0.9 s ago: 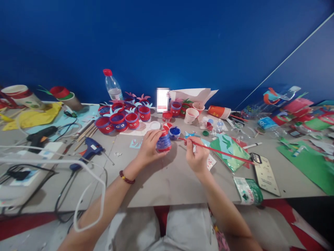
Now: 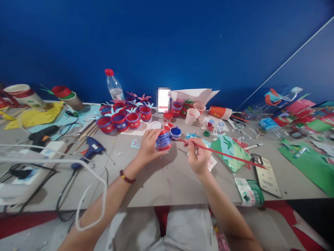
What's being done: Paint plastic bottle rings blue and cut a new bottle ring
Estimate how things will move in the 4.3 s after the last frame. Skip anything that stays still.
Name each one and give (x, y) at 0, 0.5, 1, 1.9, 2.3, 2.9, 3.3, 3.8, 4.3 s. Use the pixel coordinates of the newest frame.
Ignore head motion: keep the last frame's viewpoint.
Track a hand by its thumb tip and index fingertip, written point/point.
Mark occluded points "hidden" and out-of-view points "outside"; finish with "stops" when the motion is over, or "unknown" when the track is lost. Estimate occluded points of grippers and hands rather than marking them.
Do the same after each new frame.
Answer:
blue and red painted plastic bottle ring: (163, 142) (163, 141) (162, 140) (161, 140) (160, 139) (166, 138) (168, 142) (170, 143) (164, 136)
long red paintbrush: (214, 151) (211, 149) (210, 150) (210, 148) (211, 148) (202, 151) (191, 153) (183, 151) (197, 151)
left hand: (168, 148)/(165, 131) (169, 149)/(165, 131) (167, 147)/(164, 130) (167, 146)/(163, 130) (168, 145)/(162, 130) (166, 148)/(161, 128) (161, 149)/(163, 130) (169, 153)/(170, 132) (165, 146)/(161, 127)
right hand: (190, 142)/(186, 144) (185, 144)/(181, 146) (186, 145)/(182, 147) (186, 145)/(182, 146) (186, 143)/(182, 145) (183, 142)/(186, 134) (173, 153)/(180, 136) (175, 153)/(174, 136) (185, 142)/(181, 133)

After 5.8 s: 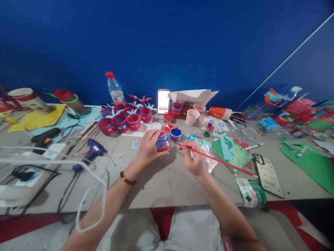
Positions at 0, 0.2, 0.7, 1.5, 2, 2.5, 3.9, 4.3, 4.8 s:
long red paintbrush: (211, 158) (210, 160) (212, 149) (207, 156) (211, 153) (211, 157) (210, 161) (210, 159) (212, 151)
right hand: (184, 146)/(181, 148) (182, 150)/(179, 152) (188, 141)/(186, 144) (179, 151)/(176, 153) (187, 143)/(184, 146) (185, 146)/(181, 149) (184, 148)/(180, 150) (181, 150)/(177, 152) (189, 141)/(185, 145)

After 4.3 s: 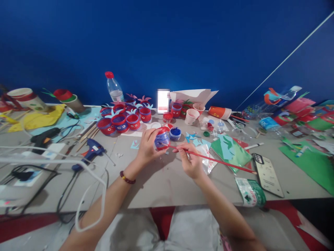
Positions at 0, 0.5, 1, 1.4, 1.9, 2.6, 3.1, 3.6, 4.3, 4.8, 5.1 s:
long red paintbrush: (209, 158) (211, 151) (210, 159) (211, 155) (209, 156) (210, 154) (211, 154) (210, 158) (212, 154) (209, 163) (207, 156)
right hand: (180, 149)/(177, 151) (188, 141)/(185, 145) (182, 147)/(179, 150) (183, 146)/(179, 148) (185, 144)/(182, 146) (183, 146)/(180, 147) (187, 142)/(183, 144) (182, 148)/(177, 150) (187, 143)/(183, 146) (178, 151)/(175, 153) (178, 149)/(175, 152)

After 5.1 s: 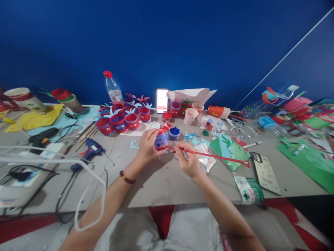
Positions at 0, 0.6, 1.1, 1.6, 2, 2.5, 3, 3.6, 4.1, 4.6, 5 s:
blue and red painted plastic bottle ring: (161, 139) (160, 139) (160, 140) (160, 139) (160, 139) (162, 143) (163, 138) (166, 142) (170, 144) (169, 144) (164, 140)
long red paintbrush: (206, 155) (206, 155) (203, 164) (203, 159) (210, 155) (209, 151) (221, 146) (189, 151) (185, 151) (185, 151) (207, 147)
left hand: (166, 147)/(162, 130) (165, 145)/(160, 129) (166, 147)/(161, 129) (165, 145)/(160, 129) (166, 145)/(160, 130) (167, 149)/(164, 132) (168, 147)/(161, 130) (160, 145)/(163, 130) (168, 155)/(167, 131) (168, 156)/(167, 133) (167, 149)/(162, 130)
right hand: (177, 148)/(174, 151) (182, 144)/(179, 148) (174, 152)/(171, 155) (176, 150)/(173, 153) (184, 144)/(181, 147) (184, 142)/(180, 145) (202, 135)/(198, 137) (171, 152)/(177, 130) (175, 155)/(174, 133) (174, 156)/(174, 132) (194, 136)/(186, 129)

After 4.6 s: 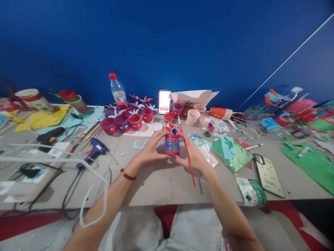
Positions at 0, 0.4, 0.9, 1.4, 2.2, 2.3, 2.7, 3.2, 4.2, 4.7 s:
blue and red painted plastic bottle ring: (172, 144) (166, 140) (165, 140) (165, 143) (163, 139) (161, 135) (159, 133) (157, 133) (159, 135) (161, 138)
long red paintbrush: (187, 152) (209, 147) (208, 141) (209, 139) (215, 148) (229, 147) (209, 111) (197, 111) (190, 118) (189, 116)
left hand: (171, 157)/(170, 134) (169, 149)/(164, 131) (168, 147)/(165, 129) (168, 151)/(168, 132) (169, 148)/(164, 129) (167, 144)/(158, 126) (167, 142)/(155, 124) (164, 139)/(153, 124) (165, 141)/(156, 125) (167, 145)/(160, 128)
right hand: (176, 156)/(176, 133) (196, 136)/(188, 129) (189, 137)/(189, 139) (190, 135)/(190, 139) (189, 141)/(189, 142) (196, 137)/(196, 138) (188, 120)/(188, 124) (183, 121)/(182, 125) (183, 124)/(181, 128) (180, 123)/(180, 127)

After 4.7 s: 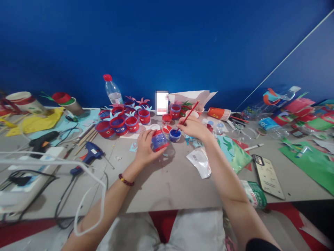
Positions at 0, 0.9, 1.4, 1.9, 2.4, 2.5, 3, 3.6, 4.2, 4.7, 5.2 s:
long red paintbrush: (187, 117) (189, 114) (189, 113) (195, 111) (190, 112) (190, 112) (192, 111) (190, 112) (188, 113) (186, 114) (189, 112)

